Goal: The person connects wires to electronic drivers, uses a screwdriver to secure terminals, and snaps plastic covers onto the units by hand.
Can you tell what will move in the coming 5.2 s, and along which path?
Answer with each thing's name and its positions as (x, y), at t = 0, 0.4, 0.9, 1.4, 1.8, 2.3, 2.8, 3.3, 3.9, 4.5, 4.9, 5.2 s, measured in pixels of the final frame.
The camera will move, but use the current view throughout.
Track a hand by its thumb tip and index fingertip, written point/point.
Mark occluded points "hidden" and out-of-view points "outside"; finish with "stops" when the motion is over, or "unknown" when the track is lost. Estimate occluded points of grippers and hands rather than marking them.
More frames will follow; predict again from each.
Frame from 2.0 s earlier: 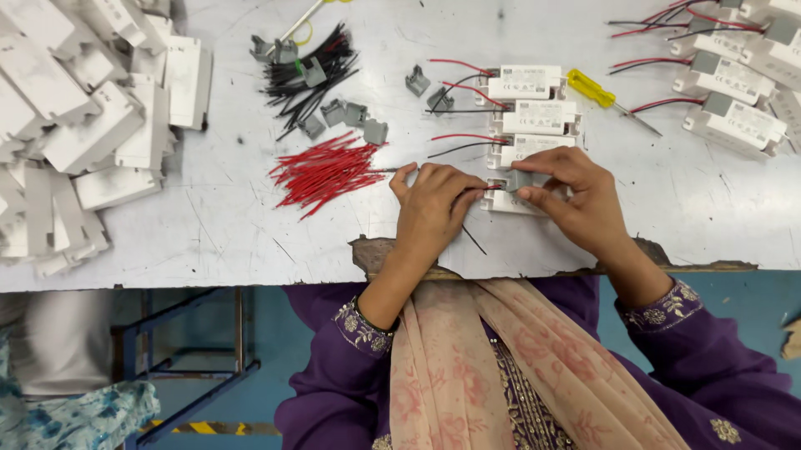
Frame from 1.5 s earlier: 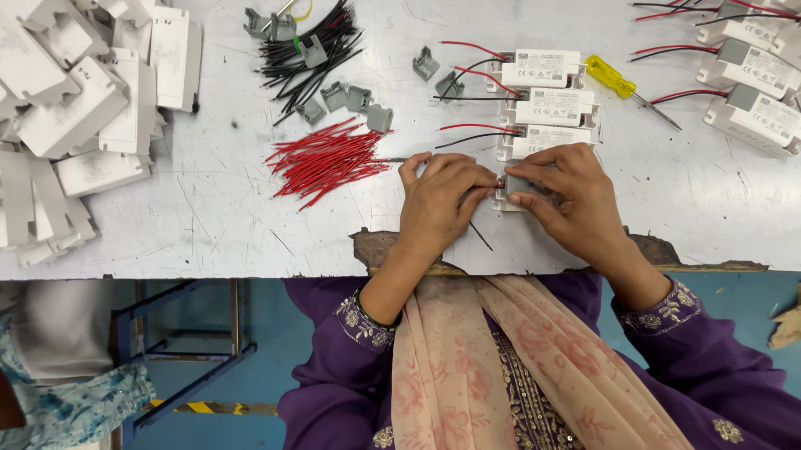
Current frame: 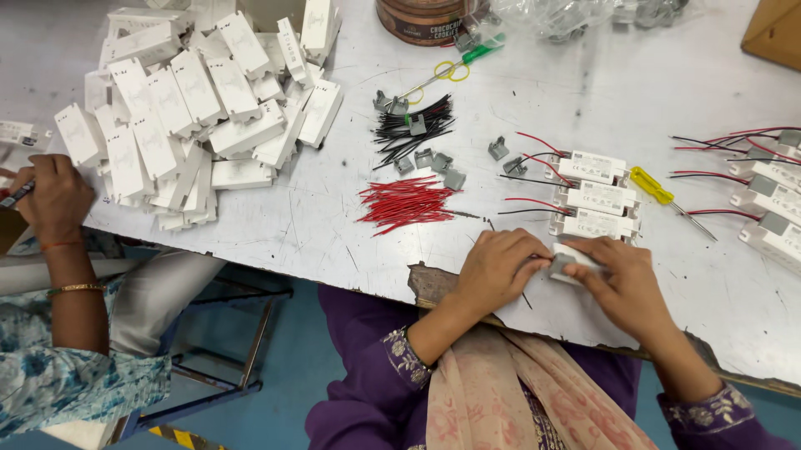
white driver with red and black wires: (586, 267) (584, 266) (574, 268) (571, 259) (572, 258) (584, 270) (585, 251) (770, 231) hidden hidden hidden hidden
white driver with red and black wires: (597, 226) (597, 226) (597, 226) (597, 226) (597, 226) (597, 226) (597, 226) (597, 226) (581, 247) stops
white driver with red and black wires: (599, 199) (599, 199) (599, 199) (599, 199) (599, 199) (599, 199) (599, 199) (599, 199) (586, 222) (590, 223) (606, 221) (606, 221)
white driver with red and black wires: (592, 167) (592, 167) (592, 167) (592, 167) (592, 167) (592, 167) (592, 167) (592, 167) (580, 193) (589, 193) (605, 192) (605, 192)
small gray plastic cover: (562, 264) (562, 269) (548, 267) (543, 256) (541, 255) (549, 266) (547, 250) (739, 213) hidden hidden hidden hidden
small gray plastic cover: (498, 149) (498, 149) (498, 149) (498, 149) (498, 149) (498, 149) (498, 149) (498, 149) (485, 163) (500, 137) (572, 233) (570, 237)
small gray plastic cover: (514, 166) (514, 166) (514, 166) (514, 166) (514, 166) (514, 166) (514, 166) (514, 166) (500, 193) (494, 159) (543, 261) (525, 237)
left hand: (550, 267)/(546, 252) (560, 280)/(555, 248) (548, 280)/(549, 253) (545, 266)/(541, 246) (555, 265)/(544, 244) (554, 277)/(558, 258) (563, 266)/(553, 244) (554, 236)/(562, 228) (496, 202)/(511, 169) (507, 155)/(512, 132) (564, 234)/(575, 223) (566, 235)/(562, 221)
right hand: (568, 268)/(568, 242) (558, 277)/(569, 249) (551, 278)/(569, 255) (552, 259)/(571, 260) (547, 264)/(564, 245) (549, 274)/(568, 258) (556, 273)/(586, 238) (716, 247)/(758, 221) (546, 229)/(571, 175) (552, 226)/(582, 180) (580, 238)/(584, 213) (580, 246)/(571, 222)

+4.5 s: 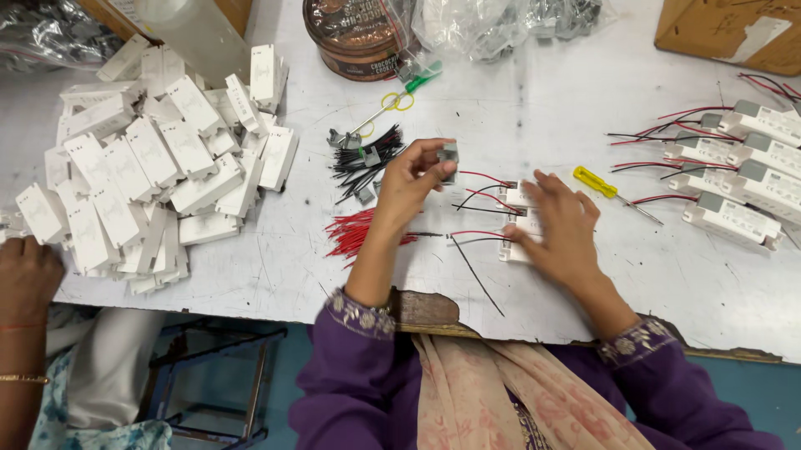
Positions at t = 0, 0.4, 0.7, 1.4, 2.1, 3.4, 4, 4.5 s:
white driver with red and black wires: (538, 247) (534, 244) (534, 244) (538, 249) (548, 266) (547, 270) (539, 256) (539, 260)
small gray plastic cover: (448, 155) (525, 233) (526, 237) (549, 240) (532, 263) (533, 271) (524, 262) (513, 263)
small gray plastic cover: (446, 176) (505, 264) (485, 244) hidden hidden hidden hidden hidden
left hand: (454, 171)/(455, 150) (516, 236)/(525, 224) (518, 236)/(512, 224) (502, 240)/(506, 228) (509, 262)/(507, 256) (512, 266)/(511, 261) (516, 269)/(512, 246) (514, 269)/(511, 251)
right hand: (508, 230)/(527, 183) (528, 238)/(527, 214) (534, 244)/(524, 224) (553, 247)/(552, 225) (532, 273)/(530, 250) (529, 276)/(522, 250) (522, 272)/(526, 242) (514, 267)/(525, 250)

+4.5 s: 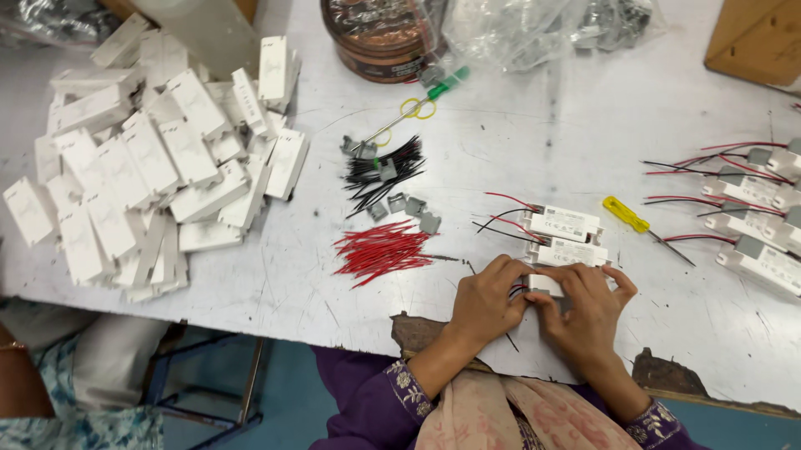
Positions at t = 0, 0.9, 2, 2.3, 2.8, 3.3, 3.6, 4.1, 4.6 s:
white driver with red and black wires: (557, 285) outside hidden hidden hidden hidden hidden hidden hidden
white driver with red and black wires: (571, 255) (571, 255) (552, 264) (557, 267) (567, 271) (577, 276) (570, 278) (563, 298) (564, 301)
white driver with red and black wires: (564, 224) (564, 224) (545, 232) (560, 238) stops
small gray plastic cover: (528, 285) (789, 197) hidden hidden hidden hidden hidden hidden hidden
small gray plastic cover: (429, 222) (429, 222) (430, 203) (554, 277) (549, 266) (540, 282) (584, 248) (549, 288) (544, 294)
left hand: (530, 292)/(529, 273) (535, 266)/(530, 255) (443, 220)/(427, 202) (544, 299)/(550, 268) (538, 279)/(541, 259) (537, 280)/(533, 255) (531, 268)/(535, 253) (519, 292)/(518, 288) (521, 297)/(519, 292)
right hand: (530, 289)/(543, 273) outside (522, 273)/(537, 218) (564, 283)/(562, 256) (587, 266)/(558, 253) (551, 297)/(543, 272) (587, 265)/(586, 241) (553, 298)/(546, 275) (547, 304)/(540, 285)

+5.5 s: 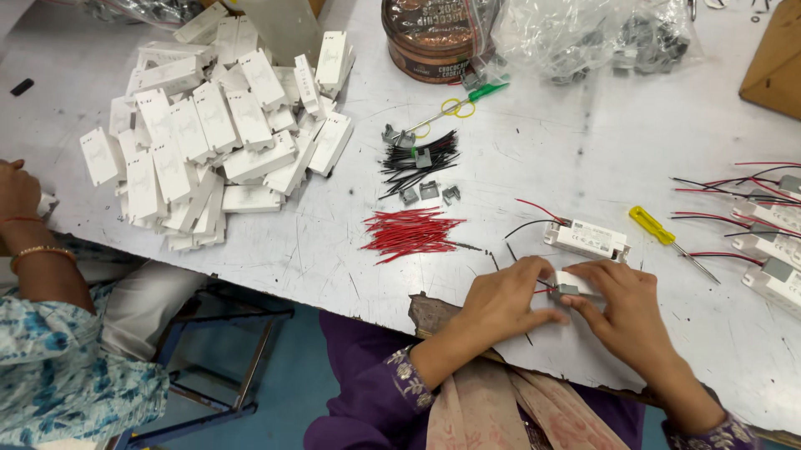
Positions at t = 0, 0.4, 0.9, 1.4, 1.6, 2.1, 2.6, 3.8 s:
white driver with red and black wires: (586, 289) (580, 295) (584, 287) (649, 292) (668, 290) hidden hidden hidden
small gray plastic cover: hidden hidden hidden hidden hidden (483, 264) (470, 262) (527, 288)
small gray plastic cover: (567, 291) (556, 296) (560, 287) (646, 279) (665, 274) hidden hidden hidden
left hand: (560, 317)/(546, 277) (558, 303)/(550, 282) (560, 293)/(555, 270) (536, 255)/(538, 252) (532, 259)/(536, 258) (481, 241)/(491, 238) (474, 242)/(481, 239) (519, 261)/(538, 266)
right hand: (565, 301)/(570, 273) (553, 301)/(563, 282) (558, 297)/(571, 270) (642, 294)/(647, 269) (664, 290)/(669, 267) outside outside (766, 283)/(769, 281)

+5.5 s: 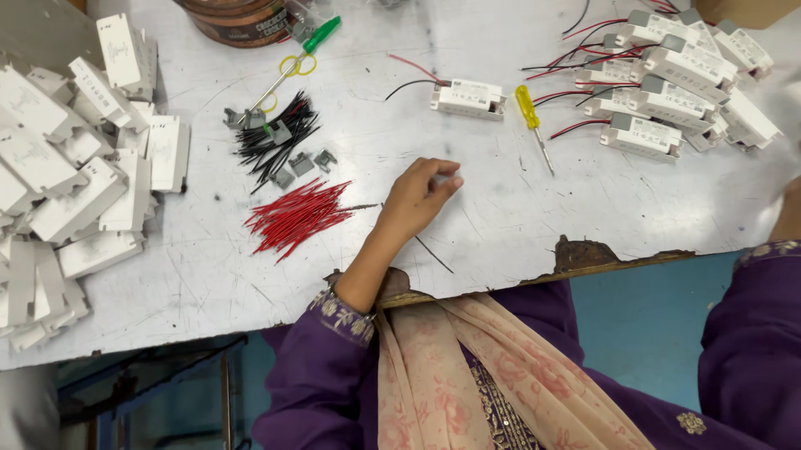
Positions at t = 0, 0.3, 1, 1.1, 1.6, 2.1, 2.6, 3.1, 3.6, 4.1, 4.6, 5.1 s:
white driver with one red wire: hidden (715, 67) (412, 167) (414, 169) (401, 173) (402, 173) (398, 171) (399, 172) (397, 171) (398, 166) (379, 161) (386, 162)
yellow-handled screwdriver: (534, 127) (534, 127) (534, 127) (535, 129) (534, 199) (459, 243) (459, 247) (454, 246) (456, 244) (449, 245) (443, 237) (425, 228)
left hand: (458, 183)/(455, 169) (427, 162)/(443, 162) (385, 155)/(421, 135) (386, 155)/(419, 137) (362, 156)/(400, 143) (365, 161)/(397, 139) (360, 161)/(393, 137) (361, 159)/(399, 138) (359, 159)/(395, 137) (363, 156)/(399, 134) (343, 158)/(376, 141) (345, 155)/(382, 130)

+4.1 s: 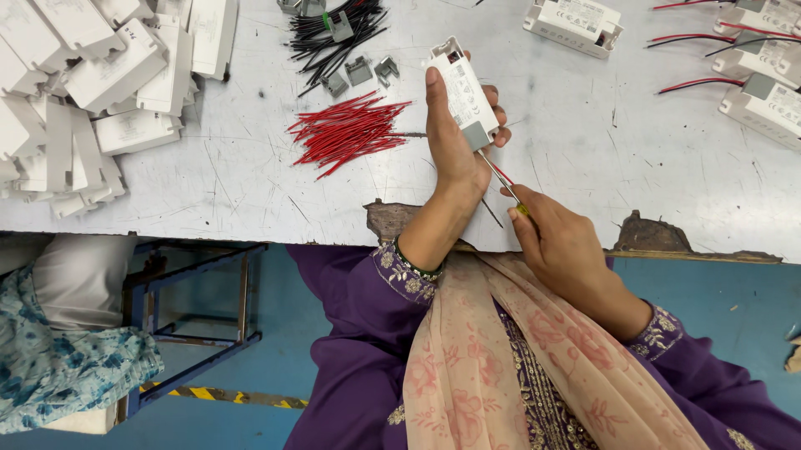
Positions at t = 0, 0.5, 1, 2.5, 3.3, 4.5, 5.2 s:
white driver with one red wire: (462, 96) (443, 86) (448, 88) (437, 69) (444, 67) (441, 80) (446, 74)
yellow-handled screwdriver: (517, 204) (513, 193) (493, 179) (497, 168) (507, 170) (496, 169) (492, 154)
left hand: (425, 76)/(468, 55) (404, 74)/(441, 58) (403, 71)/(449, 46) (402, 60)/(434, 49) (397, 48)/(446, 39) (431, 55)/(439, 31) (445, 49)/(447, 46)
right hand: (513, 212)/(510, 187) (510, 201)/(503, 173) (489, 187)/(488, 156) (503, 163)/(497, 191) (500, 164)/(492, 170) (493, 166)/(490, 164) (489, 148)/(487, 164)

